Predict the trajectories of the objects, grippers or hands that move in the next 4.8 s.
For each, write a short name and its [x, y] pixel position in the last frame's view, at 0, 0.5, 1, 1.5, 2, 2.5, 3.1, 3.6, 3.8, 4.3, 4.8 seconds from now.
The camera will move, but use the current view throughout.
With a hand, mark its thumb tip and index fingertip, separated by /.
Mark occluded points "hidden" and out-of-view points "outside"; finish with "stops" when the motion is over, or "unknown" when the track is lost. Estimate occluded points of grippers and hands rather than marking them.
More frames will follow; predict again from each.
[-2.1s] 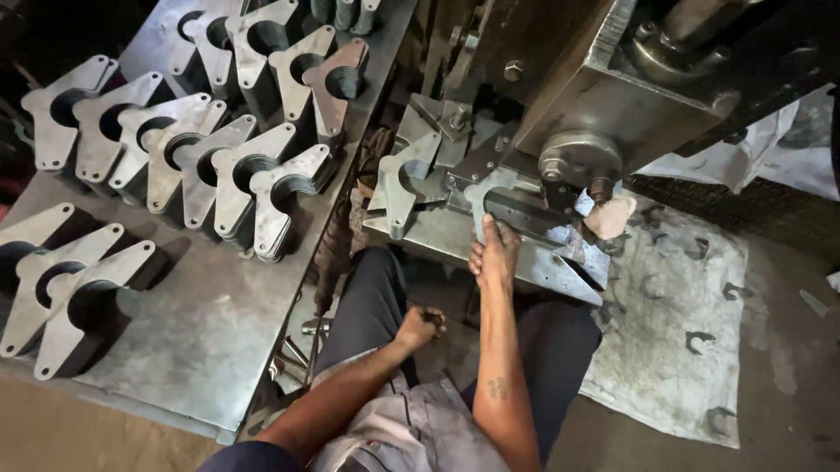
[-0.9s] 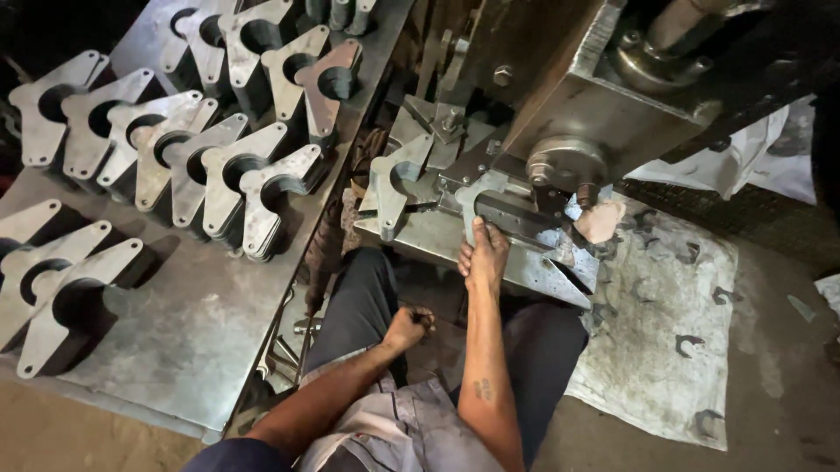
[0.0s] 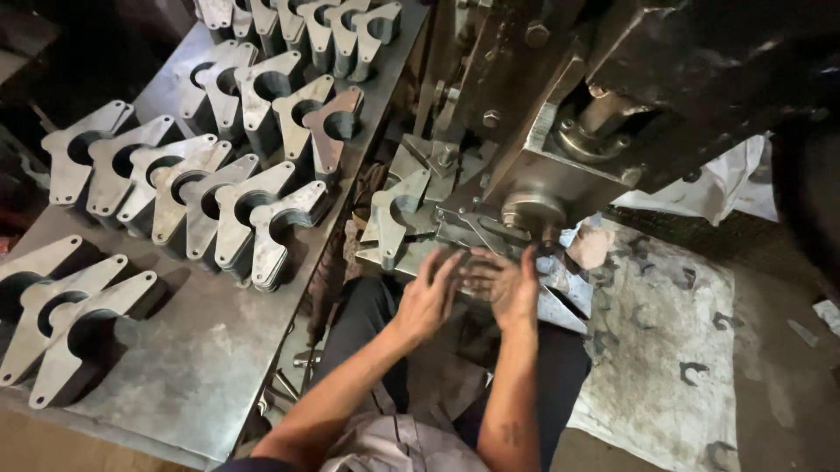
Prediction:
flat metal bracket plate: [483, 237] [466, 234] [511, 222] [519, 225] [510, 225] [544, 255] hidden hidden hidden hidden hidden
flat metal bracket plate: [385, 208] [385, 208] [385, 208] [385, 208] [392, 194] [451, 239] [456, 236] [472, 240] [483, 244] [492, 238] [555, 223]
left hand: [454, 281]/[458, 255] [462, 229]/[468, 229] [469, 332]/[482, 327] [415, 224]/[400, 204] [385, 194]/[363, 198] [448, 246]/[443, 254] [459, 233]/[446, 248] [449, 273]/[444, 250] [467, 254]/[476, 230] [470, 257]/[474, 259] [461, 298]/[464, 300]
right hand: [527, 243]/[478, 249] [509, 266]/[499, 253] [509, 255]/[500, 247] [510, 257]/[502, 250] [505, 245]/[523, 233] [569, 256]/[569, 251] [467, 260]/[456, 272] [532, 244]/[475, 253] [511, 258]/[485, 262] [491, 272]/[483, 267] [511, 262]/[502, 251]

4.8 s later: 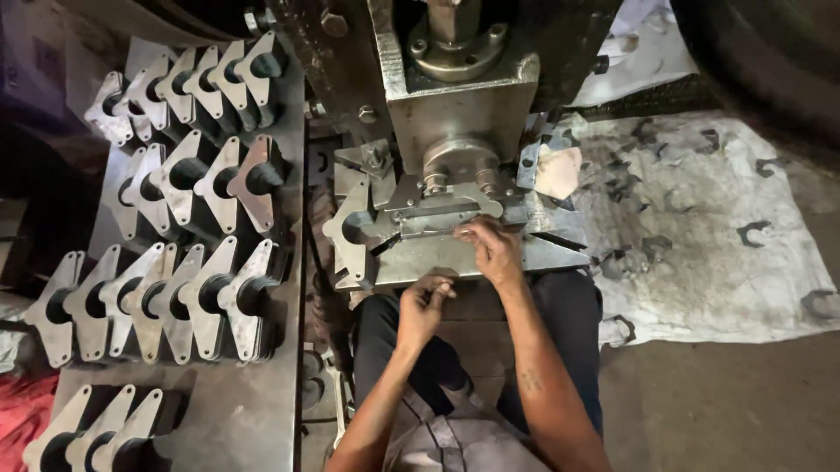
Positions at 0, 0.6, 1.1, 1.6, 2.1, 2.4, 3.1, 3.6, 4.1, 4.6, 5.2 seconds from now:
flat metal bracket plate: [466, 201] [461, 201] [485, 205] [599, 246] [709, 286] stops
flat metal bracket plate: [337, 229] [341, 225] [375, 253] [419, 224] [422, 223] [431, 231] [455, 215] [460, 208] [458, 200] [462, 205] [460, 224]
left hand: [447, 284]/[450, 284] [341, 234]/[317, 248] [375, 253]/[361, 257] [417, 222]/[411, 228] [424, 224]/[413, 237] [416, 273]/[406, 256] [445, 250]/[450, 247] [430, 300]/[435, 291] [438, 309]/[443, 299] [379, 272]/[379, 266] [324, 229]/[312, 246]
right hand: [476, 232]/[462, 226] [472, 235]/[458, 230] [481, 222]/[488, 207] [585, 202]/[557, 216] [446, 243]/[445, 249] [477, 229]/[447, 243] [455, 244]/[447, 244] [471, 246]/[450, 238] [464, 236]/[448, 232] [466, 239]/[453, 233] [459, 240]/[473, 216]

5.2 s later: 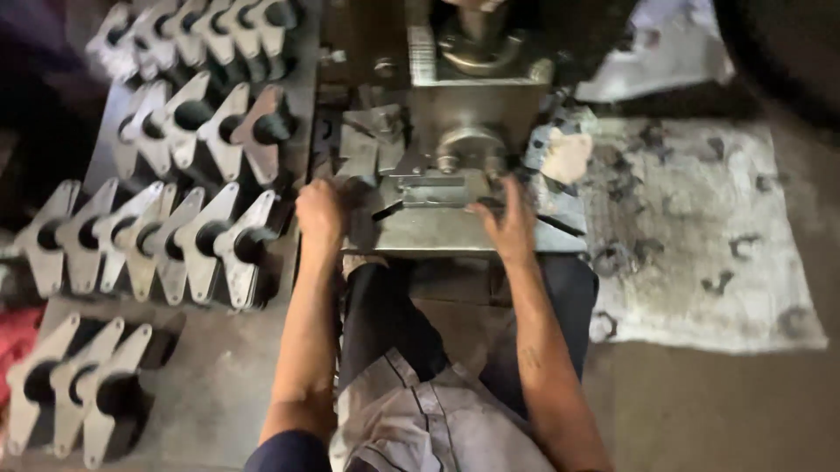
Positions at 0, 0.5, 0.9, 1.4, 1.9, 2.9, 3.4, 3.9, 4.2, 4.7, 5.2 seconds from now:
flat metal bracket plate: [349, 187] [422, 208] [432, 193] [428, 184] [440, 201] [469, 178] [470, 182] [478, 187] hidden hidden hidden
flat metal bracket plate: hidden [334, 194] [334, 194] [334, 194] [334, 194] [334, 194] [350, 184] [404, 221] [422, 219] [427, 200] [426, 186]
left hand: [338, 180]/[324, 196] [422, 206]/[419, 219] [431, 180]/[424, 196] [425, 268]/[416, 270] [432, 224]/[422, 195] [410, 250]/[414, 246] [347, 188]/[325, 202] [399, 220]/[389, 233] [423, 210]/[414, 226] [423, 201]/[423, 215] [423, 261]/[422, 262]
right hand: [475, 202]/[493, 179] [574, 195]/[553, 190] [451, 221]/[447, 232] [449, 214]/[445, 228] [496, 208]/[463, 230] [461, 206]/[458, 207] [464, 203]/[463, 197] [500, 197]/[498, 188] [584, 200]/[560, 197] [444, 224]/[441, 236] [442, 207]/[442, 223]

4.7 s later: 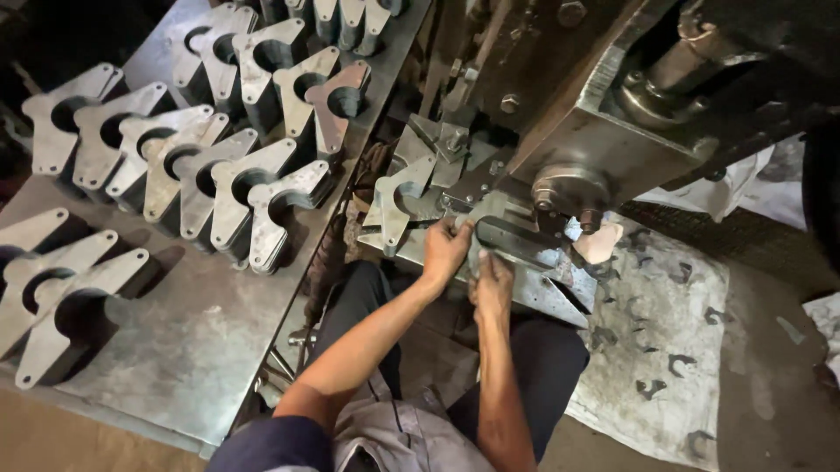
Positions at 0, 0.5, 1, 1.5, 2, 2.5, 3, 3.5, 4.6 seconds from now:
flat metal bracket plate: [472, 220] [478, 207] [474, 205] [493, 237] [496, 235] [537, 212] [529, 219] [543, 221] hidden
flat metal bracket plate: [387, 191] [387, 191] [387, 191] [387, 191] [387, 191] [387, 191] [399, 187] [457, 227] [479, 213]
left hand: [471, 220]/[464, 233] [456, 277]/[453, 277] [456, 269]/[451, 248] [482, 218]/[487, 217] [487, 231]/[492, 219] [462, 266]/[470, 265] [395, 189]/[365, 196] [455, 223]/[443, 225] [461, 272]/[456, 260]
right hand: [483, 248]/[474, 258] [490, 232]/[483, 247] [506, 233]/[483, 244] [545, 254]/[522, 232] [513, 268]/[507, 267] [525, 247]/[515, 236] [525, 248]/[518, 233] [555, 236]/[558, 230] [503, 236]/[490, 242]

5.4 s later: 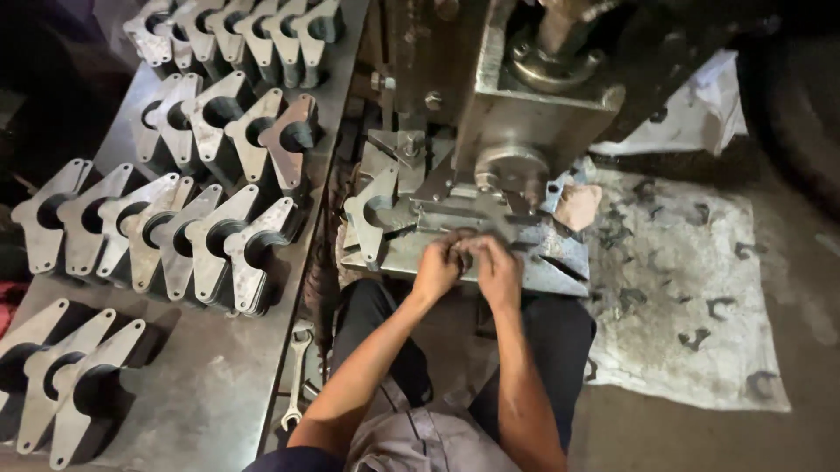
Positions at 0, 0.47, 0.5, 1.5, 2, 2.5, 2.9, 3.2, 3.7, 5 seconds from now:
flat metal bracket plate: [482, 220] [490, 213] [492, 212] [534, 230] hidden hidden hidden hidden hidden hidden
flat metal bracket plate: [357, 211] [357, 211] [357, 211] [359, 216] [415, 253] [441, 236] [446, 227] [444, 229] [463, 231] [497, 217]
left hand: [460, 250]/[472, 241] [418, 263]/[424, 254] [407, 256]/[411, 248] [352, 212]/[334, 214] [413, 253]/[401, 257] [388, 258]/[350, 231] [380, 257]/[342, 233] [379, 261]/[349, 237] [444, 264]/[451, 234] [363, 222]/[338, 211]
right hand: [483, 250]/[477, 248] [495, 245]/[482, 239] [494, 245]/[482, 239] [560, 233]/[559, 229] [445, 277]/[430, 284] [464, 262]/[458, 264] [464, 248]/[458, 262] [463, 245]/[455, 261] [523, 229]/[477, 251] [487, 245]/[480, 246]

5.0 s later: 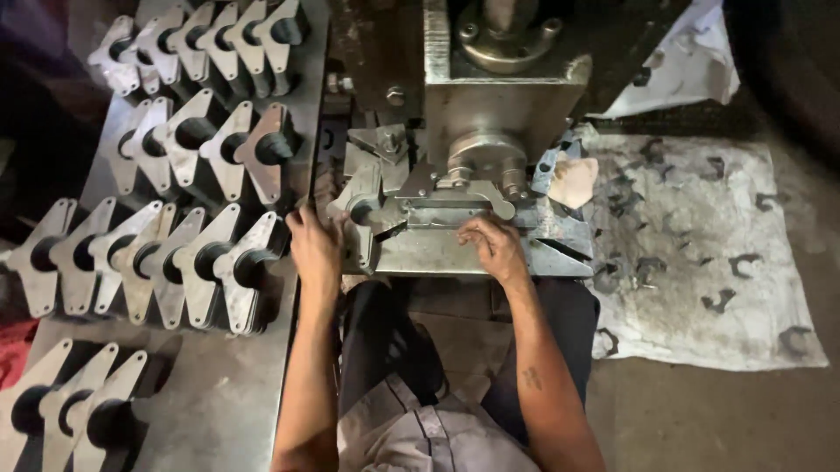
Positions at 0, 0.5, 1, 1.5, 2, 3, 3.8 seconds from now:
flat metal bracket plate: [345, 210] [347, 212] [433, 220] [435, 218] [463, 219] [479, 207] [488, 211]
left hand: [341, 216]/[314, 206] [343, 208]/[331, 213] [430, 216]/[429, 229] [430, 216]/[422, 231] [449, 243]/[443, 217] [420, 271]/[426, 266] [332, 217]/[319, 222]
right hand: [470, 229]/[463, 230] [491, 221]/[502, 206] [581, 218]/[545, 215] [453, 241]/[453, 251] [507, 232]/[477, 240] [490, 243]/[470, 233] [487, 222]/[493, 206]

